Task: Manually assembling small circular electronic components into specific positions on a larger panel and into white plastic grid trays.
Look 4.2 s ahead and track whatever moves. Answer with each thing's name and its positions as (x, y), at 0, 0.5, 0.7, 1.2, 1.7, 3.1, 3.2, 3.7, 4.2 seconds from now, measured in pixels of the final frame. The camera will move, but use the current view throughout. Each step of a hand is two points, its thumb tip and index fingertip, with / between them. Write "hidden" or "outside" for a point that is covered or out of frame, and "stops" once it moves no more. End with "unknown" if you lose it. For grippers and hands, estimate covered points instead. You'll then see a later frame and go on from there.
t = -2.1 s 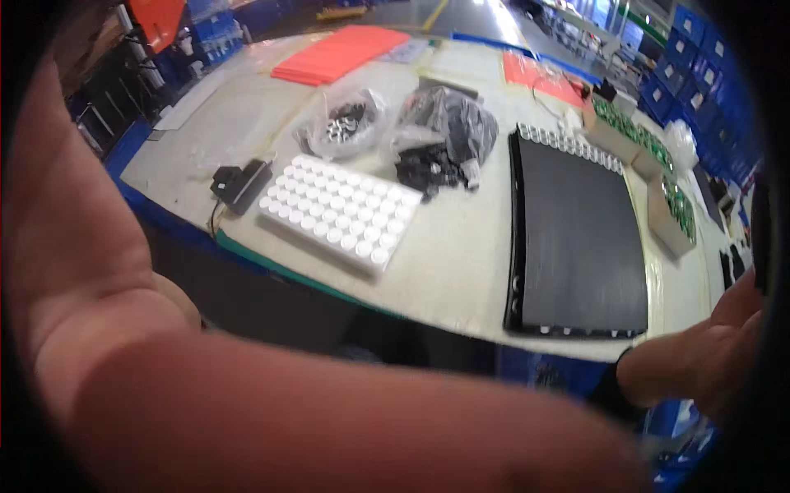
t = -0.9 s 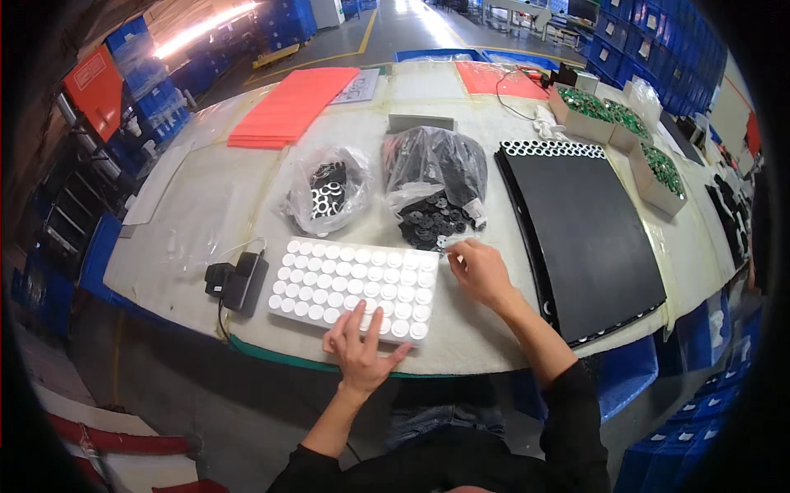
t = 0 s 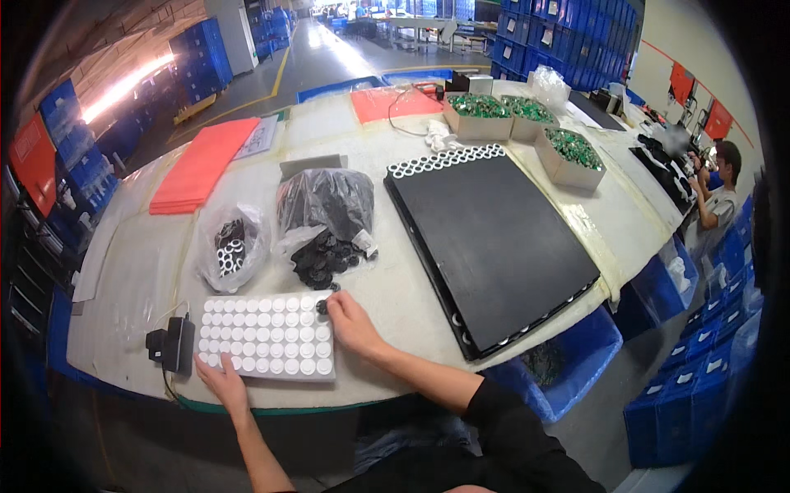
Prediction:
white plastic grid tray: (267, 335) (283, 336) (270, 342) stops
small black disc: (322, 307) (366, 319) (520, 275) (574, 236) (574, 242) (423, 337) (371, 338) (385, 336) (377, 351)
left hand: (222, 355)/(194, 352) (228, 348)/(198, 343) (283, 381)/(248, 365) (463, 310)/(431, 287) (464, 318)/(434, 291) (358, 391)/(344, 379) (340, 387)/(314, 365) (338, 400)/(315, 368) (329, 388)/(318, 373)
right hand: (331, 299)/(327, 303) (373, 315)/(370, 316) (533, 269)/(523, 263) (581, 230)/(579, 235) (580, 237)/(579, 243) (464, 321)/(457, 321) (379, 333)/(375, 338) (384, 336)/(385, 331) (378, 352)/(377, 343)

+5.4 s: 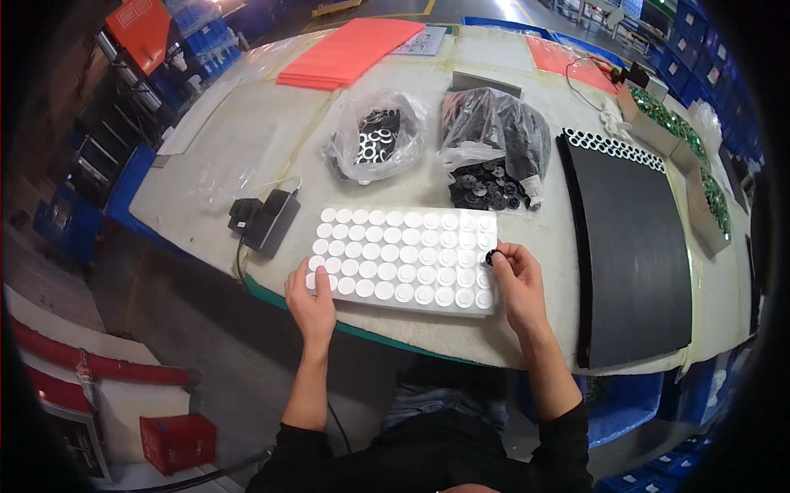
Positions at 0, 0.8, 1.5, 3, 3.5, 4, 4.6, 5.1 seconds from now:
small black disc: (491, 258) (514, 271) (513, 275) (492, 293) (491, 296) (489, 306) (486, 312) (490, 300)
small white ring: hidden hidden hidden (489, 295) (489, 297) (489, 306) (486, 312) (490, 300)
left hand: (319, 268)/(307, 259) (379, 308)/(379, 290) (371, 313)/(374, 304) (475, 294)/(475, 287) (480, 297)/(478, 286) (477, 304)/(478, 297) (477, 312)/(483, 302) (475, 305)/(481, 293)
right hand: (494, 257)/(491, 251) (522, 273)/(523, 269) (518, 276)/(519, 269) (496, 300)/(490, 287) (498, 304)/(490, 289) (493, 307)/(486, 301) (485, 315)/(486, 313) (487, 322)/(496, 300)

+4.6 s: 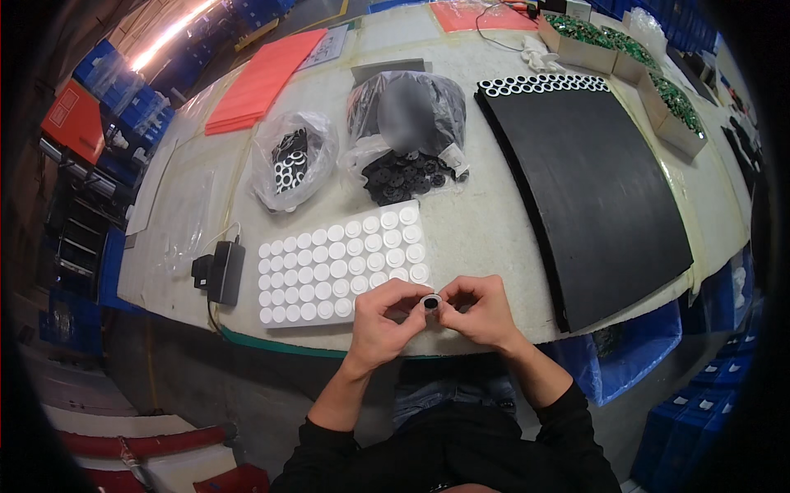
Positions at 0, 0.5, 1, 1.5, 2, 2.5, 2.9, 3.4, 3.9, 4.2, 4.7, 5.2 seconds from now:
small black disc: (431, 303) (426, 292) (514, 189) (506, 110) (501, 104) stops
small white ring: (431, 303) (426, 292) (514, 189) (506, 110) (501, 104) stops
small black disc: hidden hidden hidden hidden hidden hidden hidden hidden (459, 215) (467, 255) (464, 260) (463, 261)
left hand: (426, 305)/(428, 293) (420, 298)/(424, 284) (413, 312)/(410, 292) (421, 327)/(416, 311) (423, 325)/(422, 311) (421, 328)/(422, 318) (327, 314)/(318, 308) (363, 320)/(348, 284) (319, 318)/(310, 305) (309, 313)/(306, 304) (342, 292)/(336, 278) (331, 294)/(328, 283)
right hand: (436, 305)/(439, 302) (434, 313)/(434, 291) (522, 202)/(520, 191) (510, 116)/(508, 111) (505, 112)/(501, 107) (509, 110)/(505, 97) (441, 247)/(435, 241) (449, 179)/(439, 165) (467, 219)/(467, 208) (473, 257)/(474, 251) (471, 260)/(471, 256) (470, 263)/(470, 258)

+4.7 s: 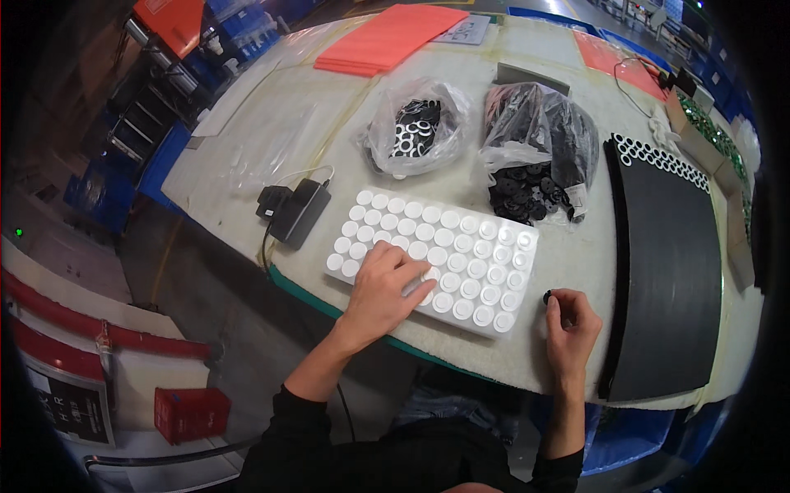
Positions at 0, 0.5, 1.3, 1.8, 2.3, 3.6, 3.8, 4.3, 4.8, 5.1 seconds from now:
small black disc: (548, 297) (548, 298) (548, 296) (547, 296) (546, 296) (544, 294) (547, 294) (537, 298) (518, 303) (514, 302)
small white ring: hidden hidden hidden hidden hidden hidden (430, 250) (453, 276) (517, 311) (512, 307)
left hand: (426, 283)/(427, 266) (414, 281)/(417, 268) (422, 279)/(423, 269) (426, 280)/(425, 271) (428, 271)/(426, 259) (432, 256)/(428, 252) (428, 249)/(424, 244) (442, 286)/(445, 278) (500, 311)/(507, 303) (500, 308)/(500, 303)
right hand: (554, 300)/(555, 296) (553, 303)/(555, 297) (553, 302)/(556, 296) (553, 301)/(554, 295) (551, 301)/(553, 296) (549, 300)/(551, 295) (551, 299)/(553, 293) (542, 305)/(541, 294) (528, 312)/(525, 302) (525, 312)/(522, 302)

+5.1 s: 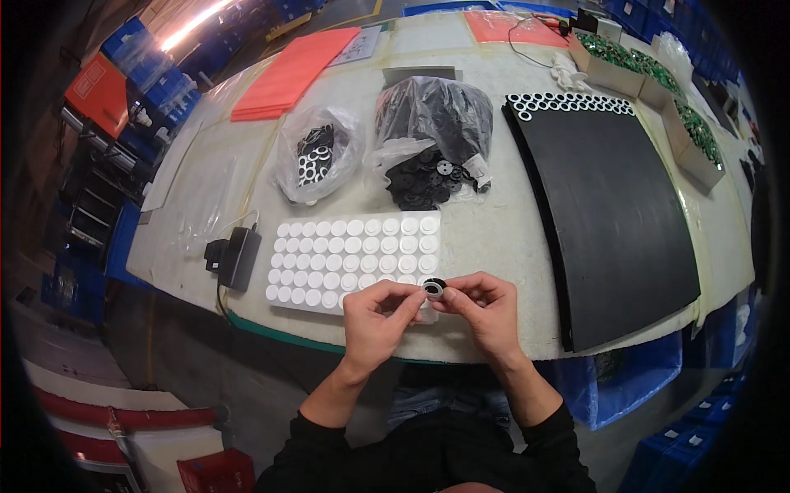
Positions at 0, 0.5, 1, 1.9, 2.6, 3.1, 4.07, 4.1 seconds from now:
small black disc: (434, 286) (430, 286) (433, 296) (433, 304) (430, 308) (431, 311) (580, 148) (573, 142)
small white ring: (433, 291) (427, 290) (433, 298) (433, 304) (430, 308) (431, 311) (580, 148) (573, 142)
left hand: (421, 295)/(421, 290) (424, 293)/(420, 279) (423, 298)/(422, 290) (426, 305)/(424, 298) (424, 310)/(428, 298) (424, 302)/(432, 299) (408, 306)/(398, 282) (404, 310)/(394, 286)
right hand: (448, 292)/(443, 284) (443, 297)/(440, 285) (443, 299)/(438, 295) (443, 307)/(436, 302) (436, 309)/(439, 305) (439, 300)/(440, 296) (561, 164)/(565, 158) (562, 154)/(566, 148)

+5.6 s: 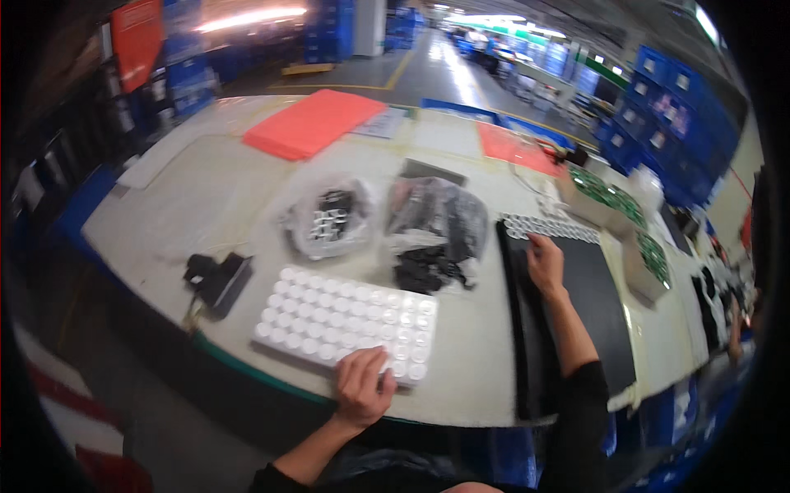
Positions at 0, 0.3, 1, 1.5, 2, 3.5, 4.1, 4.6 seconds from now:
small black disc: hidden hidden (447, 263) (444, 330) (443, 331) (444, 324) (431, 331) (428, 335)
small white ring: hidden hidden hidden hidden hidden hidden (407, 322) (427, 337)
left hand: (388, 371)/(385, 354) (396, 364)/(392, 349) (321, 343)/(320, 333) (337, 321)/(335, 314) (362, 314)/(355, 308) (357, 305)/(356, 299) (402, 328)/(400, 318) (419, 338)/(420, 333)
right hand: (529, 248)/(525, 238) (438, 278)/(438, 258) (446, 269)/(448, 264) (447, 336)/(448, 328) (444, 340)/(449, 327) (447, 330)/(447, 321) (442, 333)/(435, 329) (439, 340)/(431, 335)

